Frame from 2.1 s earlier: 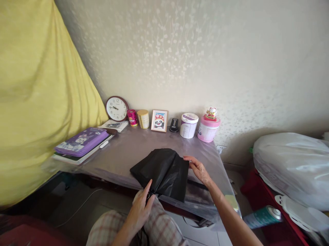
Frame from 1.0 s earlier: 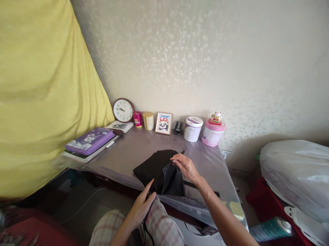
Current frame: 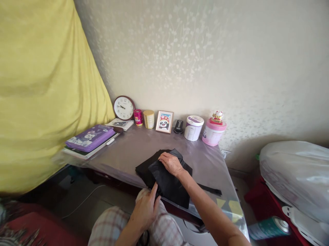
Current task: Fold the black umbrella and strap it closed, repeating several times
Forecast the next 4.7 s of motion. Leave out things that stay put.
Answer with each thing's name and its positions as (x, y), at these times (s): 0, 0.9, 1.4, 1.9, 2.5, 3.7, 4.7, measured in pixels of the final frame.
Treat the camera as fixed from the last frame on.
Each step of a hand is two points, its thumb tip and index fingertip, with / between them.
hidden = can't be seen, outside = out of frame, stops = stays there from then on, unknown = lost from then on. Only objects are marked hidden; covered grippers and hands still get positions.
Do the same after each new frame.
right hand: (160, 159)/(158, 161) (166, 171)/(162, 169) (170, 160)/(166, 157) (188, 156)/(185, 155) (189, 161)/(186, 158) (178, 160)/(174, 160) (163, 162)/(161, 164)

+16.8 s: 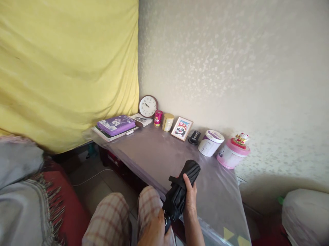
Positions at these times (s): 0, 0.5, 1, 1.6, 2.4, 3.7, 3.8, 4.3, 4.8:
black folding umbrella: (180, 191) (179, 191) (179, 191) (177, 192) (172, 191) (164, 186) (163, 186) (162, 187) (163, 190)
right hand: (185, 175)/(184, 176) (186, 174)/(182, 175) (184, 176)/(183, 175) (184, 179)/(176, 177) (181, 178)/(180, 172) (183, 196)/(177, 196) (183, 199)/(178, 199) (180, 195)/(174, 194) (177, 196)/(171, 195)

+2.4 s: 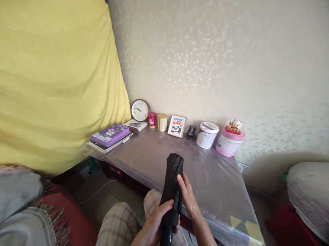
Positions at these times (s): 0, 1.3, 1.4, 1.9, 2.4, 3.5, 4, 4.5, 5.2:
black folding umbrella: (172, 191) (163, 187) (162, 187) (161, 189) (162, 191) (165, 189) (164, 191) (165, 191) (176, 190)
left hand: (173, 198)/(177, 207) (164, 194)/(166, 199) (163, 194)/(165, 197) (163, 196)/(160, 183) (164, 202)/(160, 183) (166, 208)/(164, 183) (168, 200)/(165, 189) (167, 201)/(166, 199) (171, 215)/(160, 191)
right hand: (179, 176)/(178, 170) (182, 194)/(177, 194) (183, 196)/(178, 197) (179, 193)/(172, 194) (176, 195)/(170, 195) (172, 191)/(173, 192) (178, 196)/(168, 188) (186, 181)/(186, 172) (186, 169)/(182, 170)

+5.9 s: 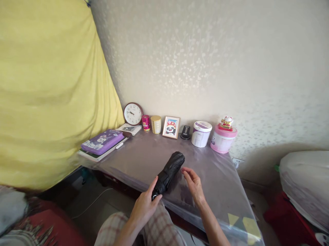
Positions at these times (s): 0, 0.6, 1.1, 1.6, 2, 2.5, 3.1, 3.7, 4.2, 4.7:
black folding umbrella: (168, 175) (167, 178) (166, 177) (167, 178) (167, 177) (167, 177) (167, 177) (163, 173) (161, 171) (159, 170)
left hand: (159, 195)/(156, 177) (158, 194)/(156, 178) (158, 195)/(156, 179) (159, 194)/(156, 179) (158, 195)/(156, 179) (159, 197)/(161, 180) (158, 196)/(159, 178) (149, 183)/(146, 173) (147, 187)/(145, 174) (138, 192)/(152, 171)
right hand: (184, 172)/(183, 169) (170, 169)/(164, 167) (168, 170)/(164, 168) (168, 171)/(165, 170) (168, 171)/(165, 171) (168, 170)/(165, 171) (184, 181)/(183, 183) (198, 185)/(197, 187) stops

